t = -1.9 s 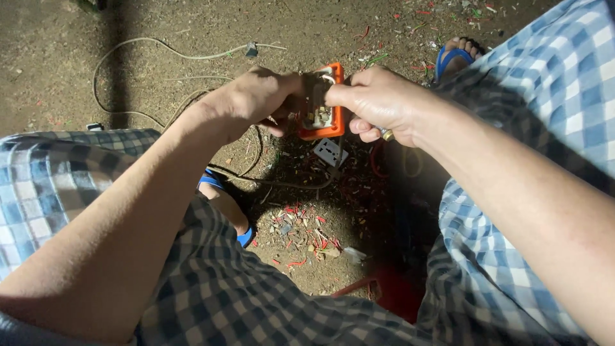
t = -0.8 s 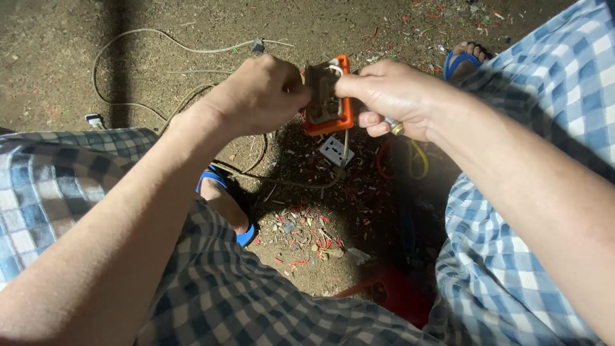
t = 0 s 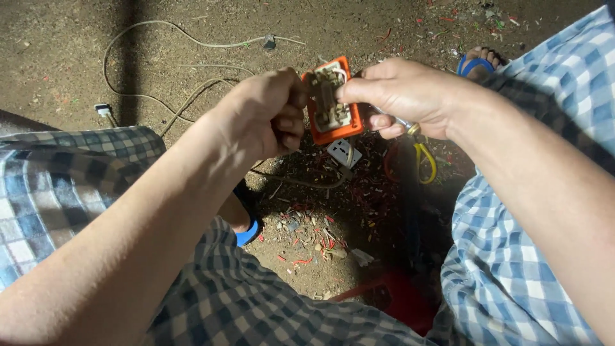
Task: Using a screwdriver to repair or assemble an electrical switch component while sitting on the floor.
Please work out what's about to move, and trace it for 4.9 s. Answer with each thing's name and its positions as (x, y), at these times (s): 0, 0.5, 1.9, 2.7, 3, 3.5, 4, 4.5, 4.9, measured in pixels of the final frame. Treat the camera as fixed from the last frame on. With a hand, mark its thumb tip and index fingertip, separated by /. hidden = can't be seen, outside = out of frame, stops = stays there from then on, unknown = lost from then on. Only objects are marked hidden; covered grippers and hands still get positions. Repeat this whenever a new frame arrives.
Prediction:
orange electrical socket box with attached cord: (332, 101) (352, 68) (353, 65) (355, 73) (354, 69) (352, 73) (352, 75) (355, 81) (357, 84)
clear tester screwdriver with brass cap: (400, 122) (415, 98) (417, 107) (419, 106) (417, 100) (407, 86) (408, 85) (414, 89) (417, 89)
left hand: (297, 86)/(298, 97) (294, 54)/(303, 49) (315, 54)/(333, 60) (320, 54)/(338, 65) (321, 49)/(339, 61) (321, 64)/(317, 52) (314, 63)/(327, 58) (320, 75)/(334, 75) (319, 79)/(329, 79)
right hand: (344, 98)/(353, 110) (369, 57)/(372, 75) (370, 55)/(376, 73) (371, 63)/(372, 83) (369, 55)/(372, 77) (367, 63)/(365, 79) (369, 68)/(363, 79) (372, 70)/(369, 88) (375, 72)/(367, 89)

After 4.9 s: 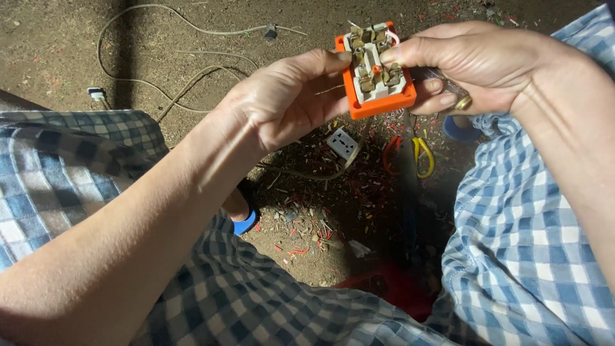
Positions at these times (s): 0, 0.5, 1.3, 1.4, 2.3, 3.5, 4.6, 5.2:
left hand: (339, 62)/(347, 63) (340, 56)/(358, 59) (340, 67)/(352, 74) (338, 67)/(350, 72) (340, 64)/(350, 68) (344, 56)/(354, 63) (345, 66)/(355, 71) (349, 64)/(358, 74)
right hand: (395, 59)/(384, 77) (395, 58)/(389, 84) (395, 70)/(391, 91) (396, 65)/(388, 81) (395, 58)/(392, 82) (398, 52)/(398, 74) (398, 63)/(395, 81) (399, 64)/(392, 87)

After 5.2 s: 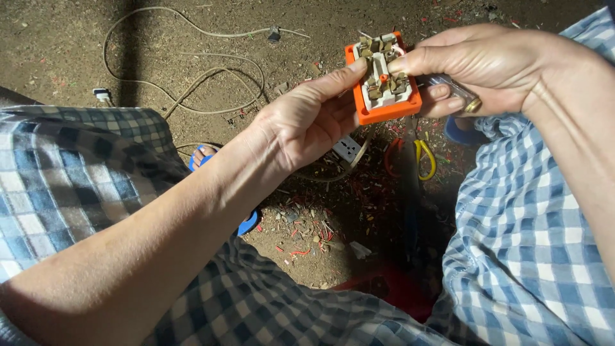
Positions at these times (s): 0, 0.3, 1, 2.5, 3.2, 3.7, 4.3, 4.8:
orange electrical socket box with attached cord: (383, 78) (387, 68) (384, 80) (387, 92) (381, 75) (377, 70) (369, 65) (365, 67)
clear tester screwdriver with brass cap: (445, 83) (449, 78) (449, 83) (460, 97) (441, 80) (437, 68) (438, 16) (417, 19)
left hand: (355, 67)/(363, 76) (350, 67)/(358, 70) (351, 79)/(358, 80) (358, 93)/(369, 95) (353, 72)/(365, 77) (348, 70)/(365, 72) (342, 66)/(356, 67) (338, 62)/(344, 67)
right hand: (405, 67)/(397, 90) (409, 59)/(398, 80) (409, 70)/(400, 85) (409, 87)/(399, 93) (405, 66)/(398, 80) (406, 40)/(393, 55) (399, 41)/(398, 36) (389, 47)/(385, 39)

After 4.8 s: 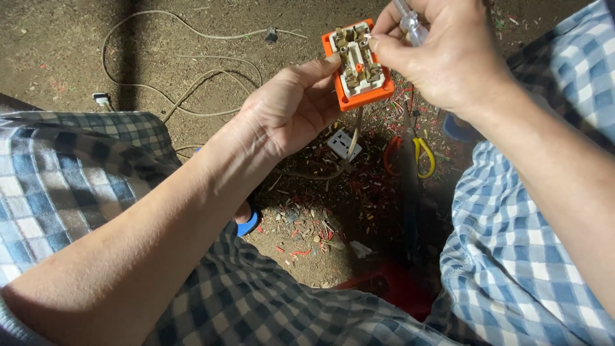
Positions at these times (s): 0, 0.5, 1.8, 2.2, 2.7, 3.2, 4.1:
orange electrical socket box with attached cord: (357, 65) (353, 64) (356, 63) (363, 63) (360, 61) (360, 56) (356, 50)
clear tester screwdriver with brass cap: (407, 17) (399, 22) (405, 24) (414, 16) (425, 65) (430, 56) (427, 61)
left hand: (331, 61)/(337, 66) (328, 62)/(341, 63) (333, 51)/(345, 56) (341, 53)/(349, 59) (334, 46)/(342, 55) (337, 37)/(352, 44) (330, 34)/(344, 41)
right hand: (381, 45)/(377, 38) (383, 47)/(379, 43) (385, 39)/(380, 38) (399, 38)/(394, 36) (383, 30)/(383, 34) (394, 22)/(395, 16) (399, 11)/(399, 26)

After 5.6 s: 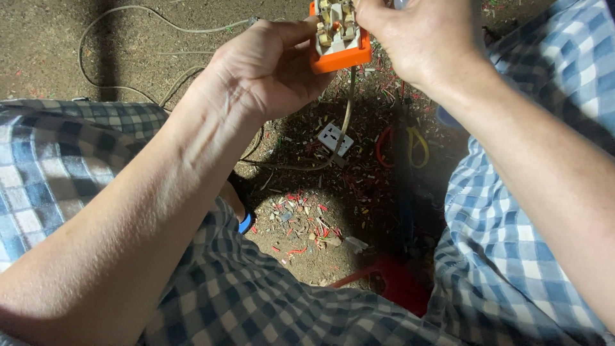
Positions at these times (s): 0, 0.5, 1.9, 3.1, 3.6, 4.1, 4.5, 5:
orange electrical socket box with attached cord: (338, 33) (337, 33) (338, 26) (342, 34) (343, 34) (350, 28) (348, 30) (341, 26)
clear tester screwdriver with brass cap: (399, 4) (398, 2) hidden (405, 3) (418, 19) (433, 37) (435, 38) (423, 22)
left hand: (309, 23)/(324, 28) (303, 25)/(322, 28) (303, 13)/(324, 21) (312, 26)/(327, 29) (313, 23)/(329, 28) (314, 8)/(335, 13) (315, 7)/(328, 12) (308, 6)/(322, 9)
right hand: outside/(373, 7) (362, 3)/(374, 25) outside/(364, 18) (374, 2)/(389, 11) outside/(366, 3) (381, 2)/outside (379, 6)/(379, 3) outside

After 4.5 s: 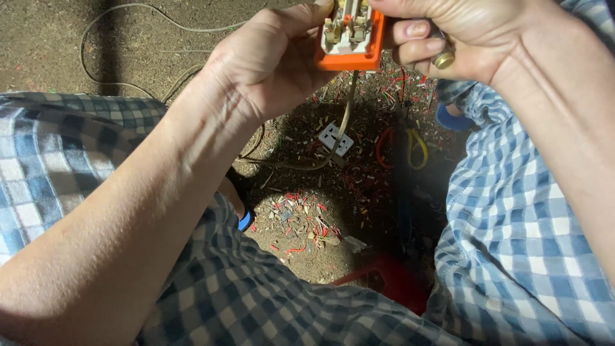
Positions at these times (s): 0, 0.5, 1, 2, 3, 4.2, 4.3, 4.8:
clear tester screwdriver with brass cap: (436, 37) (425, 20) (419, 21) (418, 33) (416, 43) (411, 38) stops
left hand: (317, 4)/(330, 9) (310, 2)/(324, 6) (311, 3)/(331, 6) (312, 10)/(332, 14) (315, 14)/(340, 15) (315, 16)/(342, 19) (317, 15)/(341, 20) (312, 20)/(326, 21)
right hand: (381, 4)/(380, 1) outside outside outside (370, 3)/(369, 4) (371, 1)/(368, 2) (370, 4)/(367, 3) (367, 7)/(364, 3)

